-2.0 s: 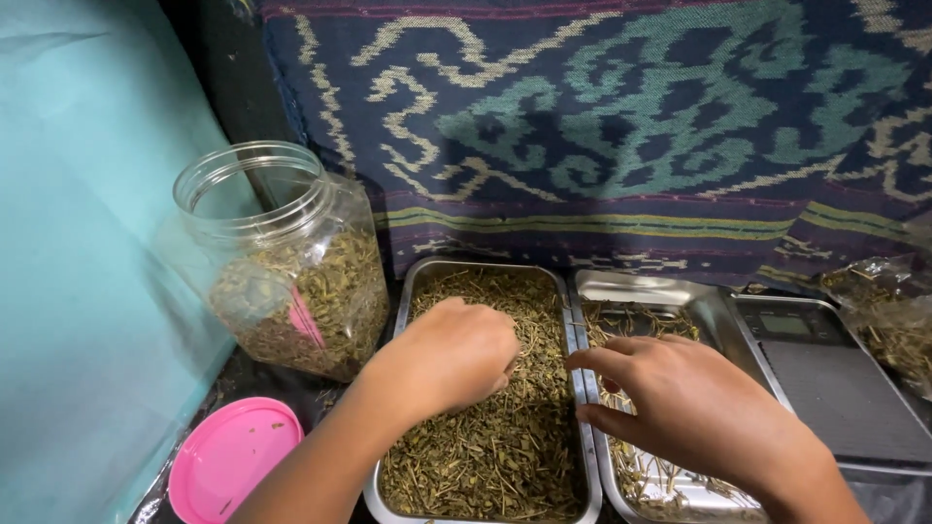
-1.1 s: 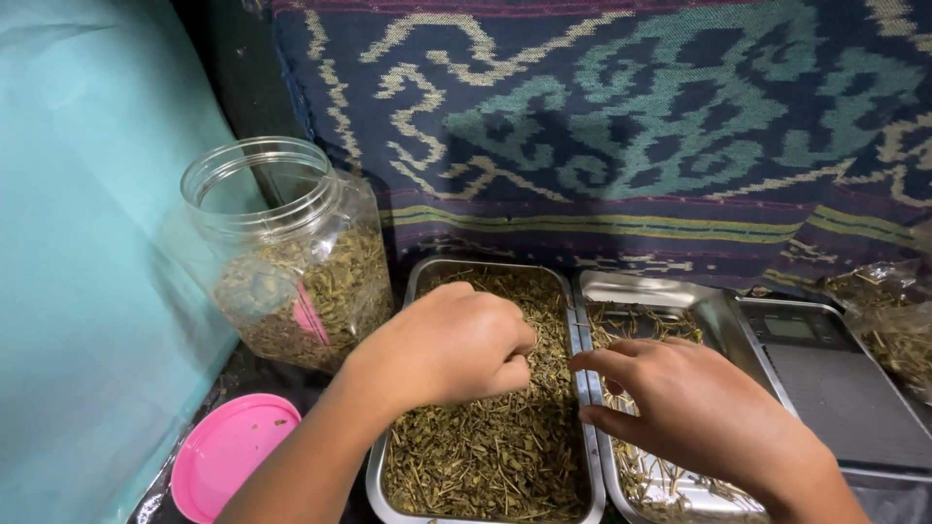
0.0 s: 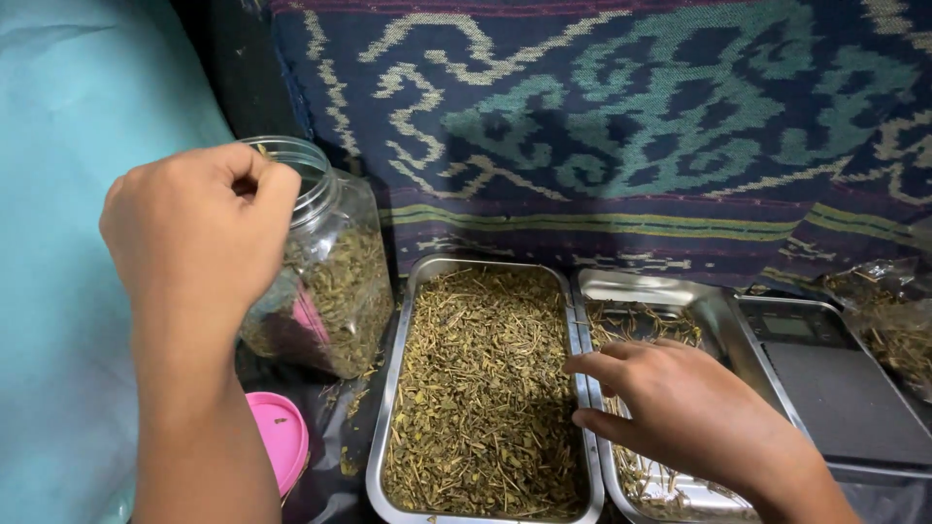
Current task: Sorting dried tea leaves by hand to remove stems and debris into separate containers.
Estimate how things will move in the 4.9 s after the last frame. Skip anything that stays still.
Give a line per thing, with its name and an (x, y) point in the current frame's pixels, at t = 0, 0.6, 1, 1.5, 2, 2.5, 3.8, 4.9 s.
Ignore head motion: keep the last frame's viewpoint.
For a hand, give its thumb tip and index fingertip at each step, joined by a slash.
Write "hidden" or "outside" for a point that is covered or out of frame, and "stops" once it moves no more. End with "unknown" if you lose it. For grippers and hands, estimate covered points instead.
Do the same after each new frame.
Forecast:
left hand: (257, 186)/(263, 221) (475, 334)/(471, 301) (478, 342)/(473, 299) (483, 350)/(480, 305) (490, 352)/(486, 308) (513, 381)/(499, 348) (547, 424)/(559, 406) (582, 518)/(591, 500)
right hand: (577, 419)/(567, 367) (544, 457)/(531, 400) (524, 461)/(512, 428) (523, 432)/(535, 429) (538, 423)/(554, 410) (548, 427)/(551, 414) (555, 427)/(557, 417) (543, 439)/(535, 404)

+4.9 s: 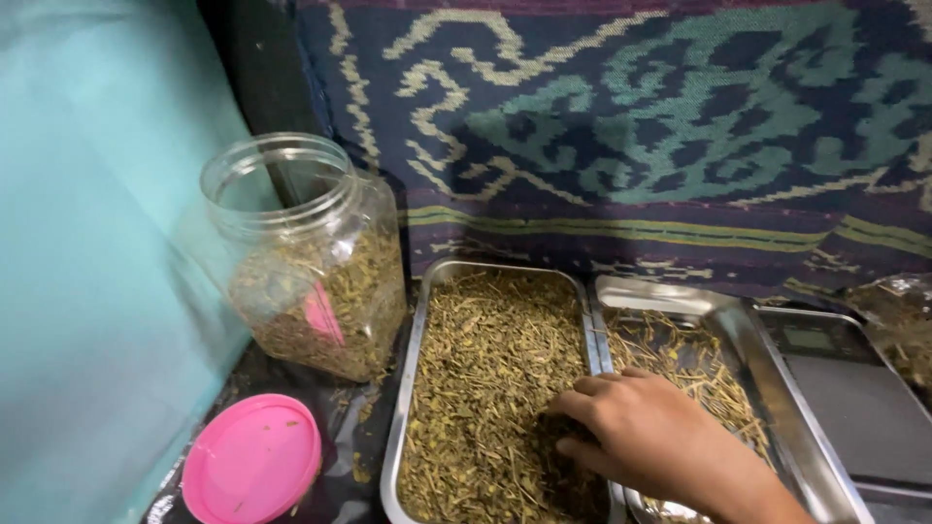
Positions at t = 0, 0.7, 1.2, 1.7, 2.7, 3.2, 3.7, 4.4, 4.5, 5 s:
left hand: outside/(618, 520) (493, 374)/(489, 379) (496, 371)/(490, 389) (488, 373)/(486, 381) (513, 331)/(497, 352) (559, 380)/(548, 359) (561, 358)/(535, 362) (553, 346)/(532, 357) (558, 350)/(538, 357) (558, 366)/(553, 345)
right hand: (560, 452)/(552, 415) (559, 452)/(546, 424) (554, 426)/(569, 425) (555, 447)/(555, 423) (560, 392)/(560, 384) (564, 373)/(569, 359) (565, 368)/(573, 355) (566, 372)/(569, 347) (567, 368)/(573, 355) (570, 366)/(578, 359)

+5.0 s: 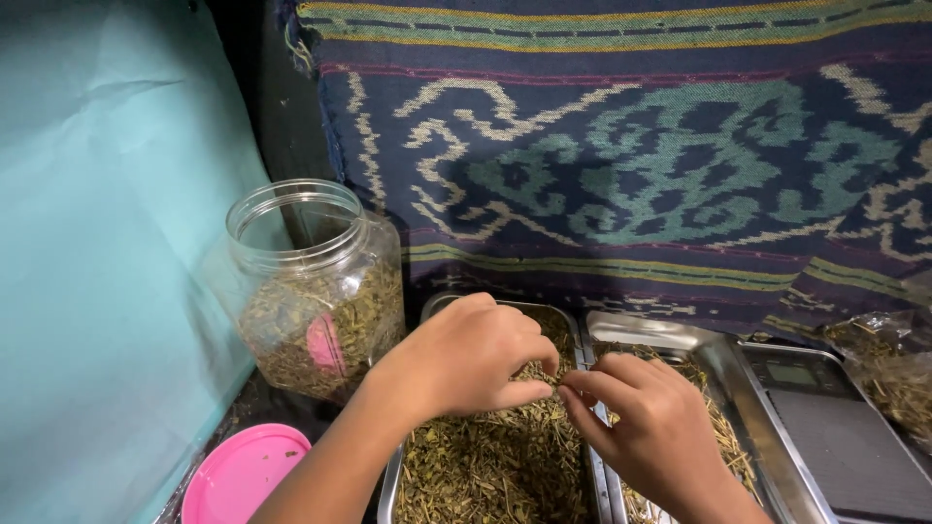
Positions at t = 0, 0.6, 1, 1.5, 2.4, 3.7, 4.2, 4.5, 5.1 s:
small green tea leaf: hidden hidden hidden hidden hidden (535, 319) (482, 247) (339, 185) hidden
left hand: (549, 393)/(545, 373) (525, 383)/(530, 376) (526, 393)/(531, 352) (535, 348)/(538, 308) (498, 373)/(501, 349) (534, 335)/(524, 315) (473, 245)/(474, 254) (324, 193)/(328, 209) (512, 328)/(512, 298)
right hand: (560, 393)/(568, 386) (588, 380)/(595, 378) (643, 372)/(657, 349) (587, 415)/(592, 385) (533, 382)/(524, 373) (543, 319)/(538, 322) (523, 357)/(523, 348) (531, 368)/(530, 355) (529, 386)/(529, 381)

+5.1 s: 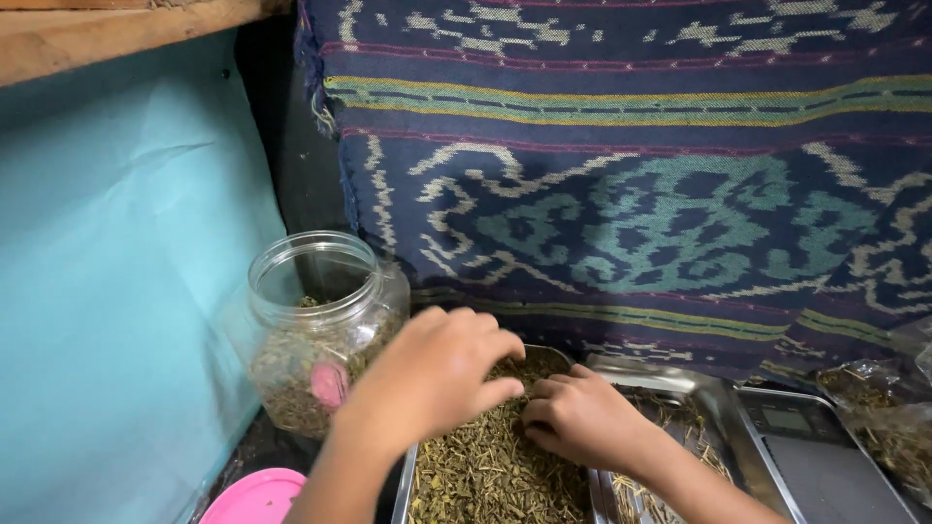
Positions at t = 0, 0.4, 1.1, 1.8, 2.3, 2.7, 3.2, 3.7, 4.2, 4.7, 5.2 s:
left hand: (519, 384)/(519, 352) (523, 422)/(501, 404) (521, 423)/(501, 408) (520, 418)/(508, 392) (518, 418)/(506, 390) (521, 414)/(519, 379) (548, 335)/(546, 325) (521, 371)/(521, 356) (507, 374)/(498, 369) (485, 363)/(476, 367) (493, 362)/(485, 378)
right hand: (532, 432)/(532, 426) (540, 420)/(545, 419) (566, 395)/(562, 403) (549, 419)/(542, 416) (566, 405)/(573, 405) (598, 416)/(588, 389) (538, 410)/(540, 402) (535, 403)/(533, 402) (597, 407)/(607, 407) (673, 446)/(676, 405) (661, 474)/(651, 410)

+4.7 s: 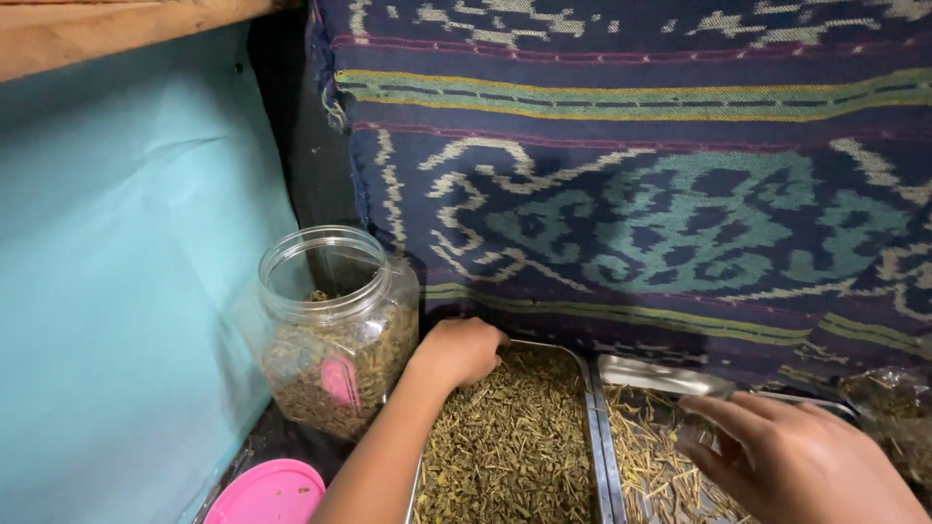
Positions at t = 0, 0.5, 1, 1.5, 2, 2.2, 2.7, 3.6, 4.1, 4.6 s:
yellow-green tea leaf with stalk: hidden (527, 366) (448, 254) hidden hidden hidden hidden hidden (615, 438) (469, 265)
left hand: (494, 360)/(485, 364) (501, 360)/(493, 375) (434, 265)/(429, 274) (613, 433)/(590, 433) (589, 434)/(563, 434) (572, 433)/(547, 423) (581, 434)/(555, 413) (574, 441)/(555, 417) (620, 458)/(588, 439) (455, 276)/(447, 312)
right hand: (685, 452)/(689, 409) (671, 480)/(663, 414) (655, 489)/(651, 426) (620, 467)/(622, 427) (632, 448)/(633, 443) (647, 437)/(647, 425) (646, 432)/(648, 421) (669, 430)/(669, 421) (628, 448)/(625, 429) (599, 478)/(600, 457)

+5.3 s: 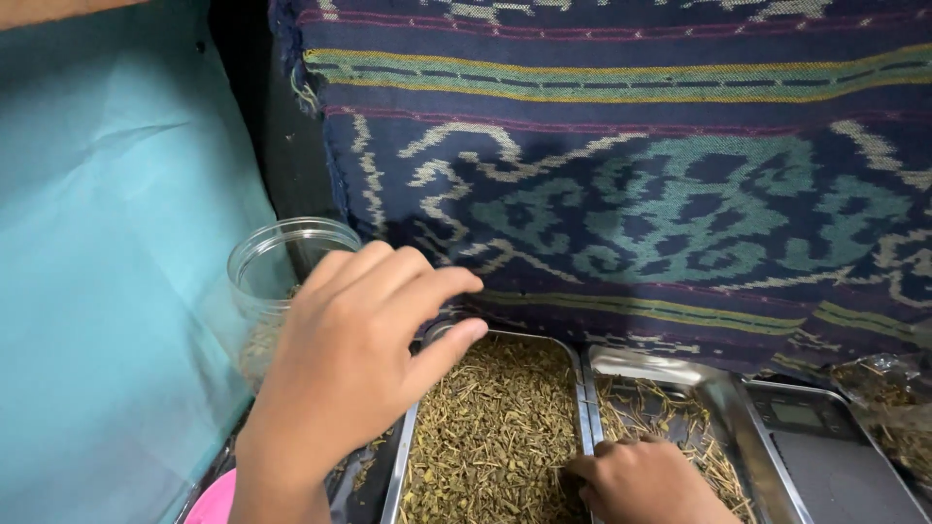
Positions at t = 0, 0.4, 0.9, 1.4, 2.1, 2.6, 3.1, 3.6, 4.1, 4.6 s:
left hand: (478, 324)/(468, 288) (493, 361)/(488, 321) (502, 390)/(507, 339) (501, 398)/(503, 341) (511, 443)/(513, 413) (479, 394)/(483, 412) (493, 408)/(485, 413) (550, 406)/(531, 415) (573, 435)/(564, 411) (583, 424)/(557, 418)
right hand: (584, 486)/(576, 474) (571, 478)/(583, 478) (625, 453)/(632, 453) (593, 515)/(583, 469) (576, 511)/(569, 456) (576, 507)/(567, 456) (580, 509)/(568, 459) (582, 456)/(593, 422) (593, 433)/(602, 424) (594, 433)/(606, 425)

